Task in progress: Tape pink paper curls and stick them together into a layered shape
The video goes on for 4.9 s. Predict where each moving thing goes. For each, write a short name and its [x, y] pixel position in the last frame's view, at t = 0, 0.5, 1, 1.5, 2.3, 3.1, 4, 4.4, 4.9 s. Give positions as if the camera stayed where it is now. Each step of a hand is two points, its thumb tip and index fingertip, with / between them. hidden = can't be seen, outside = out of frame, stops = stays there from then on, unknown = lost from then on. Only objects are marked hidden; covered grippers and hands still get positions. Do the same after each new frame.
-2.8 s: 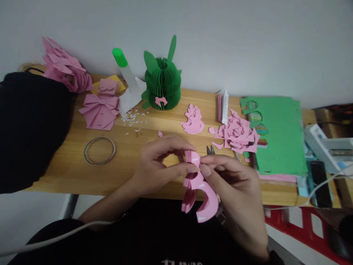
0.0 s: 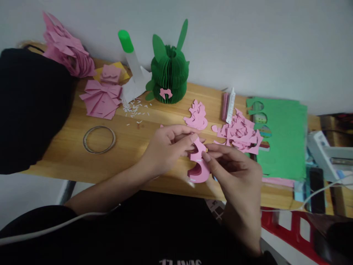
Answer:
layered stack of pink paper curls: [201, 159] [202, 159] [201, 161] [201, 162] [199, 160] [200, 158] [202, 142] [192, 105] [191, 121]
left hand: [199, 136]/[200, 135] [201, 136]/[202, 135] [200, 138]/[204, 135] [202, 138]/[206, 136] [200, 140]/[204, 136] [200, 139]/[204, 135] [210, 139]/[207, 123] [194, 98]/[193, 65] [187, 117]/[185, 99]
right hand: [203, 155]/[206, 147] [204, 157]/[207, 147] [205, 158]/[206, 147] [204, 161]/[205, 148] [200, 160]/[202, 148] [200, 159]/[201, 146] [201, 147]/[202, 133] [202, 102]/[198, 103] [188, 123]/[187, 134]

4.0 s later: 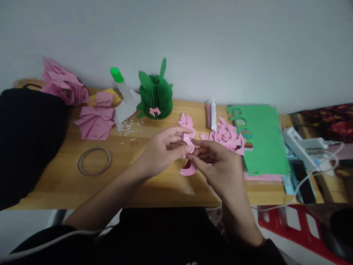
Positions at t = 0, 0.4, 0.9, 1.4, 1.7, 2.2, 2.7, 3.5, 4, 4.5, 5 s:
layered stack of pink paper curls: [189, 152] [175, 123] [178, 134] [188, 141] [189, 141] [189, 140] [187, 142] [192, 145] [189, 143] [190, 148] [185, 144]
left hand: [195, 148]/[192, 135] [174, 119]/[172, 94] [174, 132]/[171, 116] [185, 158]/[188, 154] [185, 158]/[190, 156] [188, 161]/[190, 157] [181, 157]/[183, 154] [187, 162]/[182, 161] [179, 154]/[179, 153] [180, 160]/[176, 155] [181, 157]/[181, 152]
right hand: [189, 156]/[189, 143] [181, 121]/[180, 120] [175, 137]/[177, 146] [187, 139]/[187, 146] [188, 142]/[188, 148] [188, 144]/[189, 148] [191, 143]/[186, 154] [195, 157]/[190, 157] [196, 154]/[189, 152] [196, 143]/[196, 144] [196, 143]/[195, 148]

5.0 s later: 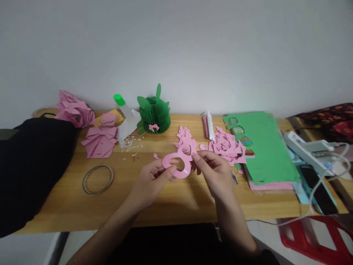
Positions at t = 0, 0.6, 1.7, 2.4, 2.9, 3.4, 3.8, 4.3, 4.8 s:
layered stack of pink paper curls: [182, 157] [181, 184] [178, 165] [183, 162] [185, 162] stops
left hand: [178, 169]/[179, 164] [179, 174]/[182, 161] [175, 166]/[179, 169] [181, 169]/[185, 171] [182, 170]/[188, 172] [184, 170]/[188, 173] [181, 169]/[186, 172] stops
right hand: [192, 155]/[192, 160] [186, 174]/[187, 182] [185, 169]/[183, 173] [188, 174]/[181, 174] [190, 177]/[181, 173] [191, 178]/[184, 174] [192, 178]/[183, 174] [193, 179]/[185, 175] [192, 178]/[185, 175]

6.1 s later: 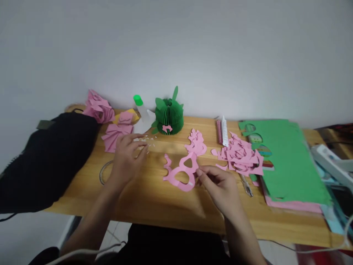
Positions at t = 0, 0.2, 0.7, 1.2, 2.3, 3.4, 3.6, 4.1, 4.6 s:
layered stack of pink paper curls: [186, 170] [184, 168] [184, 166] [187, 160] [199, 158] [201, 160] stops
left hand: [147, 146]/[147, 148] [142, 142]/[142, 146] [174, 166]/[175, 151] [186, 172]/[185, 159] [192, 171]/[192, 172] [190, 172]/[193, 174] [192, 174]/[195, 175] stops
right hand: [196, 170]/[194, 177] [194, 167]/[193, 176] [193, 164]/[193, 169] [194, 175]/[193, 179] [198, 180]/[192, 179] [201, 184]/[193, 181] stops

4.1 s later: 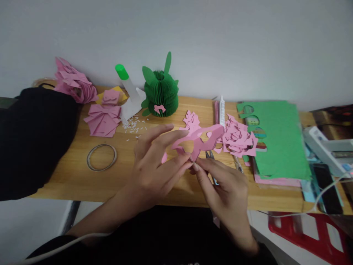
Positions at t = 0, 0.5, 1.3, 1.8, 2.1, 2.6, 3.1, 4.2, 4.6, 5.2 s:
layered stack of pink paper curls: [197, 143] [199, 143] [199, 144] [194, 142] [188, 137] [182, 139] [185, 143] [168, 158] [168, 155] [176, 156]
left hand: [187, 156]/[188, 158] [187, 156]/[189, 159] [186, 155]/[190, 159] [178, 152]/[183, 156] [131, 129]/[132, 130] [170, 156]/[170, 149] [179, 154]/[179, 150] [175, 146]/[169, 146] [176, 143]/[170, 144] [177, 141]/[176, 139]
right hand: [197, 167]/[187, 164] [196, 168]/[188, 163] [198, 168]/[189, 166] [196, 164]/[190, 164] [192, 155]/[188, 163] [186, 154]/[184, 160] [185, 151]/[184, 159] [182, 164]/[175, 171] [168, 163]/[169, 171] [177, 163]/[175, 174]

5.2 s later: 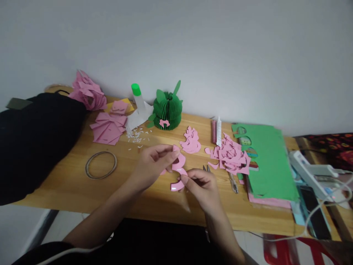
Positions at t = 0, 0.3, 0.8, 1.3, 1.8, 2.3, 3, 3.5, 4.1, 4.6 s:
layered stack of pink paper curls: [179, 169] [179, 182] [187, 174] [190, 170] [192, 171] [179, 178] [175, 171] [182, 168] [191, 166] [191, 166]
left hand: [182, 155]/[180, 153] [186, 164]/[187, 167] [189, 169]/[195, 169] [188, 173]/[198, 169] [188, 174]/[195, 170] [177, 162]/[182, 163] [146, 142]/[147, 142] [179, 162]/[181, 167] [187, 168]/[192, 166] [184, 167]/[189, 164]
right hand: [179, 176]/[177, 187] [188, 180]/[181, 181] [190, 174]/[189, 168] [193, 177]/[188, 171] [194, 179]/[189, 173] [191, 176]/[188, 172] [182, 166]/[183, 165] [183, 173]/[184, 176] [190, 174]/[187, 179] [192, 173]/[189, 181]

